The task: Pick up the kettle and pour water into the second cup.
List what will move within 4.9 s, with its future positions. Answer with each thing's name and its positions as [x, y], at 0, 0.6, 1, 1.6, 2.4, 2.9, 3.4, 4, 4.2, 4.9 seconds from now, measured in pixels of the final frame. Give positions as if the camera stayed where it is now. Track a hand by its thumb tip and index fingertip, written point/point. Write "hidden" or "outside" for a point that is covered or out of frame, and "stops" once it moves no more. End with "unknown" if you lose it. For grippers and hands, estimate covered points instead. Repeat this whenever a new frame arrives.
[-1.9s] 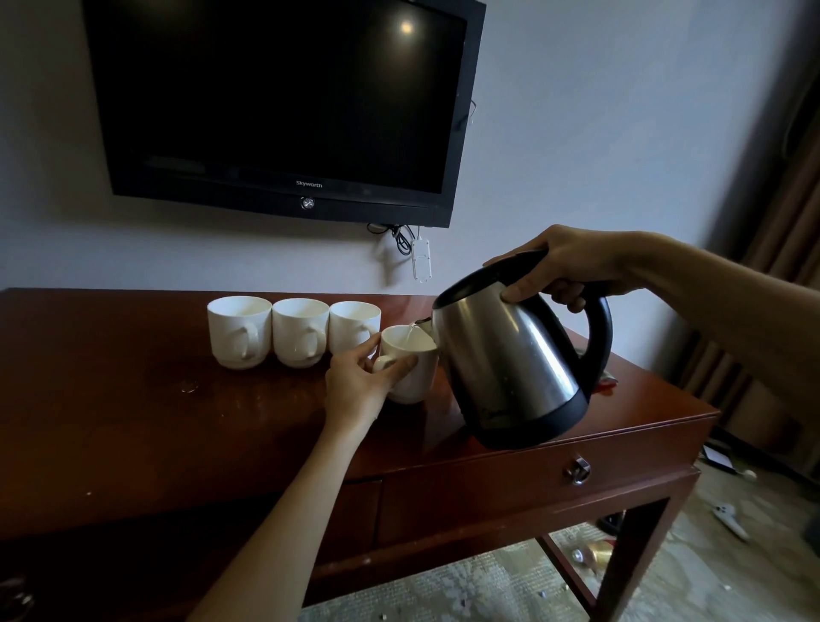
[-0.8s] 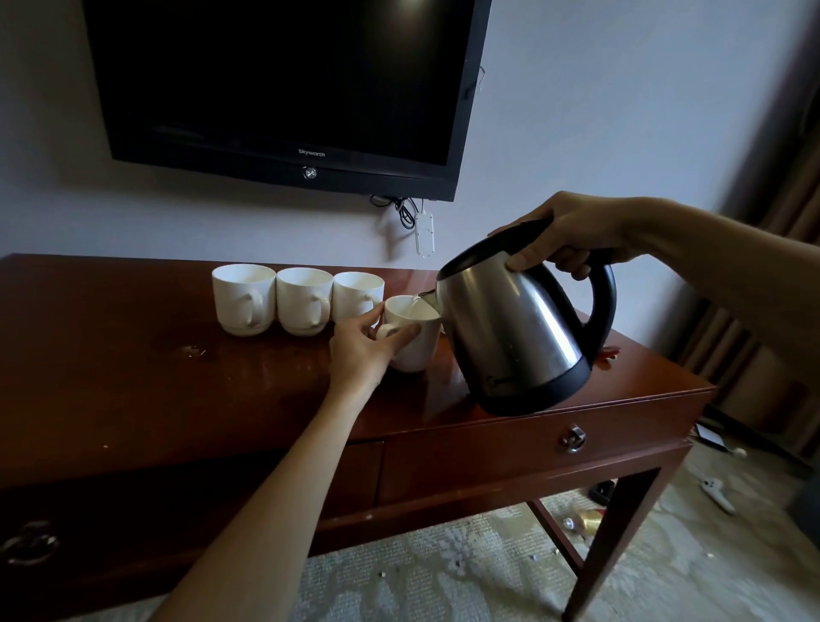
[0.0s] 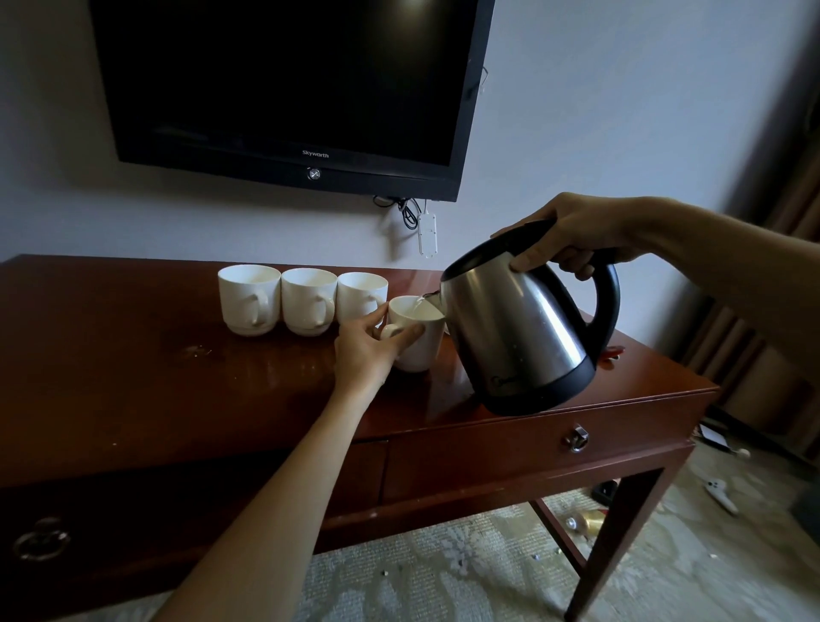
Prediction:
right hand: [518, 273]/[499, 261] [517, 272]/[505, 265] [517, 272]/[506, 265] [518, 273]/[507, 267] [516, 274]/[498, 262] [515, 275]/[513, 271] [515, 271]/[509, 269] [516, 276]/[519, 271] [515, 277]/[524, 269] [513, 272]/[515, 265]

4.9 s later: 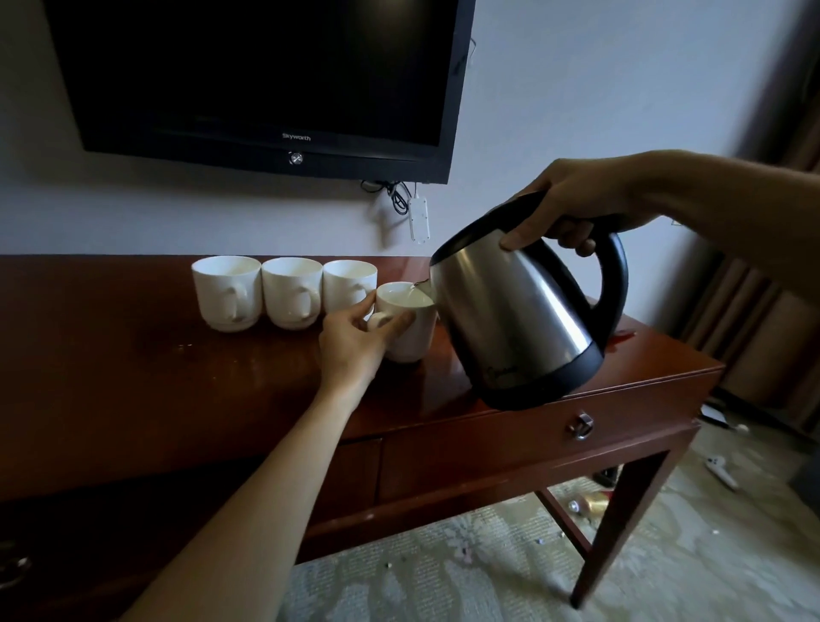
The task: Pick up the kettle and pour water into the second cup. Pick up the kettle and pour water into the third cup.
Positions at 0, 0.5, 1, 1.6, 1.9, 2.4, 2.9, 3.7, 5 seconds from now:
steel kettle with black handle: [515, 305] [500, 315] [510, 330] [525, 323] [527, 320] [521, 323] [516, 323] [507, 319] [497, 313]
white ceramic mug: [406, 321] [403, 319] [406, 316] [414, 294] [418, 291] [406, 281] stops
white ceramic mug: [350, 290] [350, 290] [350, 290] [350, 290] [350, 290] [350, 290] [351, 289] [383, 328] [382, 331]
left hand: [413, 308]/[377, 289] [413, 310]/[372, 290] [416, 306]/[389, 304] [429, 284]/[390, 283] [433, 281]/[398, 288] [388, 300]/[347, 285] [388, 287]/[334, 271] [387, 312]/[367, 296] [387, 319]/[364, 297]
right hand: [510, 251]/[513, 245] [523, 271]/[512, 232] [541, 297]/[556, 239] [564, 297]/[573, 232] [565, 296]/[578, 227] [566, 293]/[570, 232] [562, 298]/[567, 241] [518, 265]/[505, 247] [488, 258]/[494, 255]

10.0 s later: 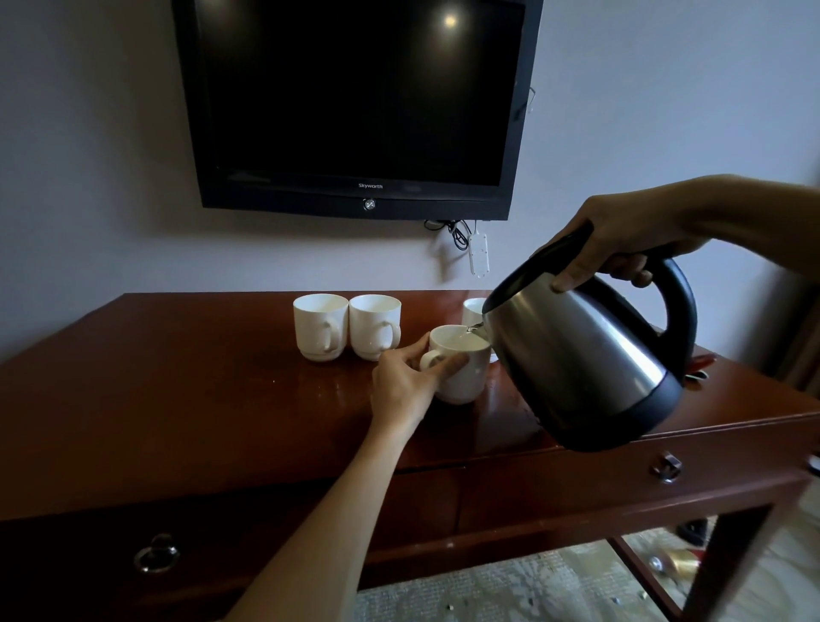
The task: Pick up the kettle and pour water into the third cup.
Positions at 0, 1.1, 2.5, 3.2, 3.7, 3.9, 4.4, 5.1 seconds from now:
right hand: [568, 300]/[578, 288] [563, 296]/[571, 289] [558, 295]/[570, 287] [554, 297]/[569, 285] [555, 296]/[572, 283] [557, 297]/[573, 282] [553, 295]/[569, 284] [551, 290]/[562, 281]

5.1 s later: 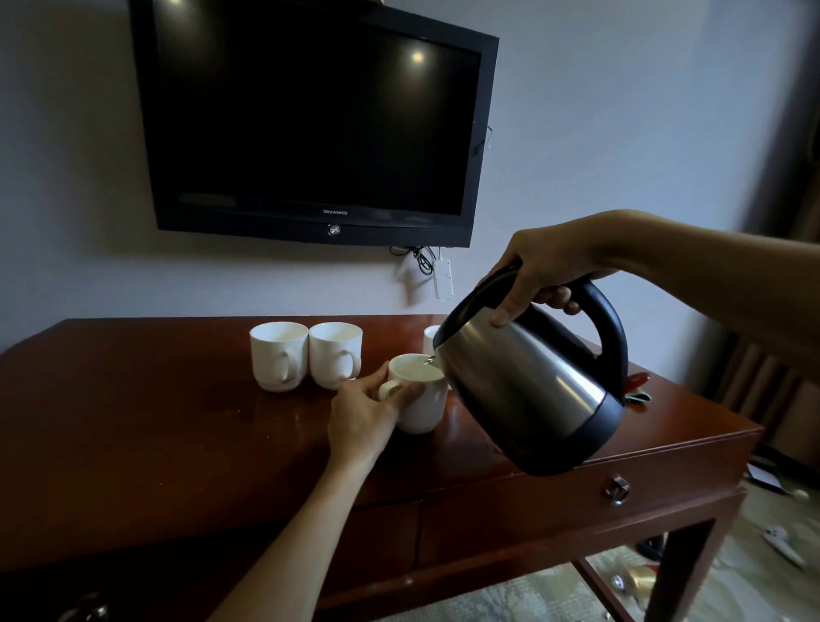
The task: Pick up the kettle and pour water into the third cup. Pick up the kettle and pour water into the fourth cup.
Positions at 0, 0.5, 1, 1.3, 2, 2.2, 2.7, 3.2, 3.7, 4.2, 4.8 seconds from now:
steel kettle with black handle: [528, 373] [525, 385] [504, 391] [501, 390] [506, 386] [505, 387] [504, 390] [503, 390] [509, 393] [515, 394] [504, 387]
white ceramic mug: [418, 392] [415, 387] [413, 385] [409, 378] [402, 353] [400, 353] stops
white ceramic mug: [336, 355] [336, 355] [336, 355] [336, 355] [336, 355] [336, 355] [336, 355] [338, 351] [377, 394] [390, 400] [392, 398]
left hand: [425, 379]/[394, 356] [427, 374]/[396, 355] [432, 373]/[403, 364] [423, 368]/[398, 368] [418, 346]/[386, 352] [420, 346]/[389, 352] [369, 372]/[338, 349] [370, 361]/[326, 345] [389, 385]/[355, 364] [392, 399]/[367, 364] [393, 400]/[368, 365]
right hand: [501, 326]/[512, 315] [510, 331]/[498, 300] [535, 356]/[535, 307] [536, 357]/[537, 308] [541, 359]/[539, 305] [541, 359]/[539, 304] [534, 360]/[539, 308] [537, 363]/[537, 313] [530, 353]/[524, 312] [501, 333]/[488, 311] [487, 333]/[483, 317]

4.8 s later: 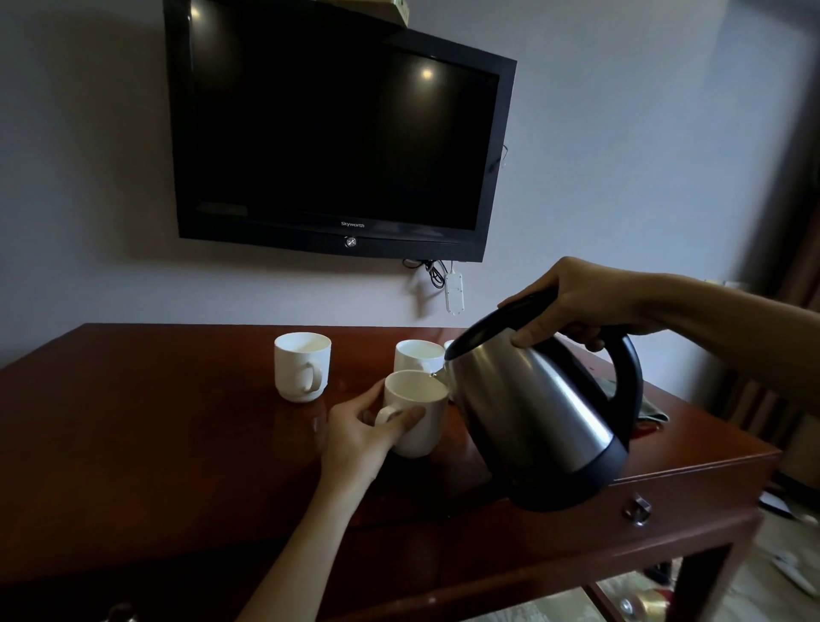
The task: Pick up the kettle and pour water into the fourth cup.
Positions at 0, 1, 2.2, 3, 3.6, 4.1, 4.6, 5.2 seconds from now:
steel kettle with black handle: [536, 404] [538, 389] [539, 394] [539, 395] [537, 388] [536, 386] [531, 376] [530, 376]
right hand: [520, 351]/[513, 334] [511, 346]/[492, 321] [504, 346]/[492, 324] [501, 347]/[494, 330] [499, 343]/[483, 320] [499, 340]/[478, 314] [492, 339]/[465, 310] [491, 337]/[462, 307]

